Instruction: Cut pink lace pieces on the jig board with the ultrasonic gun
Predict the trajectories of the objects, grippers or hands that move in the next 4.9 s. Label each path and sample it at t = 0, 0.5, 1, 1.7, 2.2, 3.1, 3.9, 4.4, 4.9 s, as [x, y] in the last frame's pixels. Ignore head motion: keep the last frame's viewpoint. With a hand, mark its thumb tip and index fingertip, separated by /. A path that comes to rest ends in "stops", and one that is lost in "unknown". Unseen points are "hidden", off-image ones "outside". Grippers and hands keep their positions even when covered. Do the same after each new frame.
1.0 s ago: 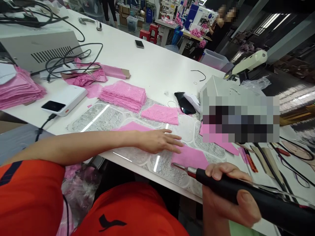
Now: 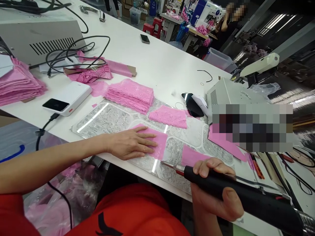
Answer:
black ultrasonic cutting gun: [246, 197] [246, 197] [244, 196] [245, 194] [238, 192] [197, 169] [191, 162] [155, 147] [147, 142]
left hand: [144, 155]/[155, 156] [143, 155]/[154, 155] [143, 154]/[153, 154] [143, 154]/[150, 154] [143, 154]/[151, 155] [113, 140]/[127, 137] [121, 138]/[132, 135] [102, 131]/[122, 137] [102, 132]/[121, 137]
right hand: [228, 190]/[217, 172] [227, 190]/[216, 172] [225, 187]/[215, 170] [225, 185]/[216, 167] [219, 182]/[211, 170] [184, 160]/[180, 147] [177, 153]/[173, 140] [143, 139]/[140, 129] [134, 136]/[132, 131]

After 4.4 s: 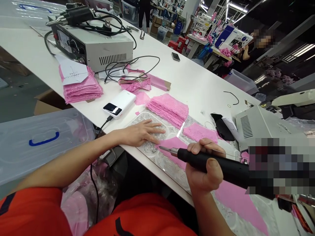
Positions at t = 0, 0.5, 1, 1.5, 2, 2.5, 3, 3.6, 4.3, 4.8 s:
black ultrasonic cutting gun: [231, 171] [221, 165] [233, 163] [229, 160] [262, 158] [253, 153] [303, 175] outside outside outside
left hand: [143, 136]/[160, 146] [143, 137]/[160, 145] [139, 136]/[157, 145] [139, 136]/[157, 145] [141, 135]/[161, 142] [142, 134]/[160, 142] [143, 134]/[162, 141] [197, 162]/[197, 160] [196, 166]/[199, 161] [196, 166]/[200, 161]
right hand: [209, 158]/[207, 149] [199, 153]/[197, 148] [203, 148]/[203, 144] [197, 145]/[198, 143] [232, 140]/[230, 139] [223, 138]/[223, 137] [256, 154]/[252, 150] [278, 177]/[272, 170] [275, 174]/[272, 170] [269, 170]/[267, 169]

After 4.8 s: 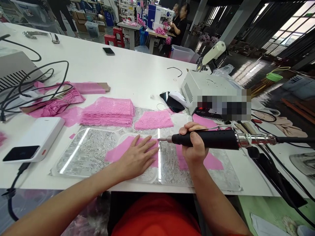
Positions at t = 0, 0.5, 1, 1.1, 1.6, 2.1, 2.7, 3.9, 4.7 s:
black ultrasonic cutting gun: [220, 139] [231, 144] [224, 143] [224, 143] [228, 144] [224, 143] [206, 139] [188, 133] [164, 132]
left hand: [155, 158]/[159, 149] [151, 173]/[157, 165] [150, 178]/[158, 170] [150, 179]/[158, 170] [152, 182]/[159, 173] [151, 183]/[159, 174] [131, 158]/[137, 148] [117, 167]/[124, 157] [105, 172]/[115, 163]
right hand: [191, 133]/[191, 132] [203, 141]/[199, 136] [197, 141]/[195, 137] [196, 141]/[193, 137] [202, 146]/[197, 142] [198, 147]/[193, 142] [181, 133]/[180, 130] [164, 130]/[165, 129] [142, 131]/[143, 128]

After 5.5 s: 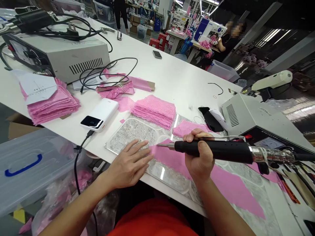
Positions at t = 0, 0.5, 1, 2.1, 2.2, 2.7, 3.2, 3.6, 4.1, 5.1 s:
black ultrasonic cutting gun: [229, 151] [229, 152] [221, 151] outside outside outside outside outside outside outside
left hand: [146, 163]/[155, 156] [144, 163]/[155, 156] [145, 163]/[154, 157] [216, 203]/[226, 195] [222, 205]/[227, 193] [223, 205]/[227, 192] [223, 204]/[227, 193] [225, 199]/[228, 188] [226, 198]/[227, 185] [220, 194]/[227, 184]
right hand: [198, 141]/[197, 138] [195, 143]/[194, 140] [189, 143]/[189, 139] [304, 181]/[298, 176] [299, 179]/[293, 174] [296, 177]/[292, 172] [291, 173]/[286, 171] outside outside outside

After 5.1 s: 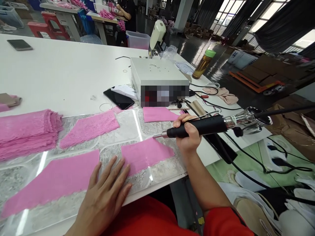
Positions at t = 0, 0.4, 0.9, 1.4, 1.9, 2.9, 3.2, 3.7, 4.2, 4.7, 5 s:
black ultrasonic cutting gun: [209, 125] [247, 139] [245, 140] [237, 139] [234, 138] [223, 135] [222, 135] [202, 132] [200, 132] [188, 133] [187, 133]
left hand: [127, 182]/[131, 166] [127, 185]/[133, 169] [127, 185]/[133, 169] [129, 185]/[133, 170] [129, 184]/[133, 170] [131, 187]/[133, 171] [131, 187]/[132, 171] [131, 188]/[131, 173] [131, 189]/[131, 173] [132, 191]/[130, 174] [131, 192]/[130, 176]
right hand: [187, 125]/[186, 124] [219, 137]/[213, 135] [215, 139]/[211, 137] [209, 138]/[205, 134] [203, 138]/[200, 134] [193, 135]/[191, 131] [192, 136]/[190, 132] [172, 133]/[171, 129] [170, 135]/[168, 130] [159, 137]/[158, 133] [157, 138]/[156, 133]

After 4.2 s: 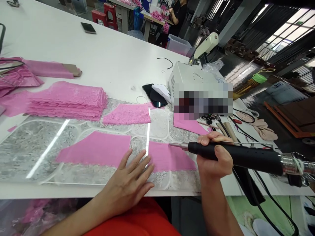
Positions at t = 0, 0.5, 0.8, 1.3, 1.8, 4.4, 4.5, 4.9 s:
black ultrasonic cutting gun: [251, 157] [238, 153] [238, 153] [223, 151] [230, 154] [235, 205] stops
pink lace piece: [171, 157] [171, 157] [171, 157] [171, 157] [171, 157] [139, 145] [123, 146] [107, 151]
left hand: [153, 182]/[156, 167] [153, 183]/[155, 167] [153, 184]/[154, 169] [152, 186]/[153, 170] [150, 185]/[153, 171] [119, 129]/[122, 129] [99, 135]/[99, 136] [69, 155]/[71, 156]
right hand: [215, 147]/[213, 142] [203, 145]/[202, 141] [203, 146]/[202, 141] [189, 147]/[188, 141] [195, 151]/[192, 143] unknown

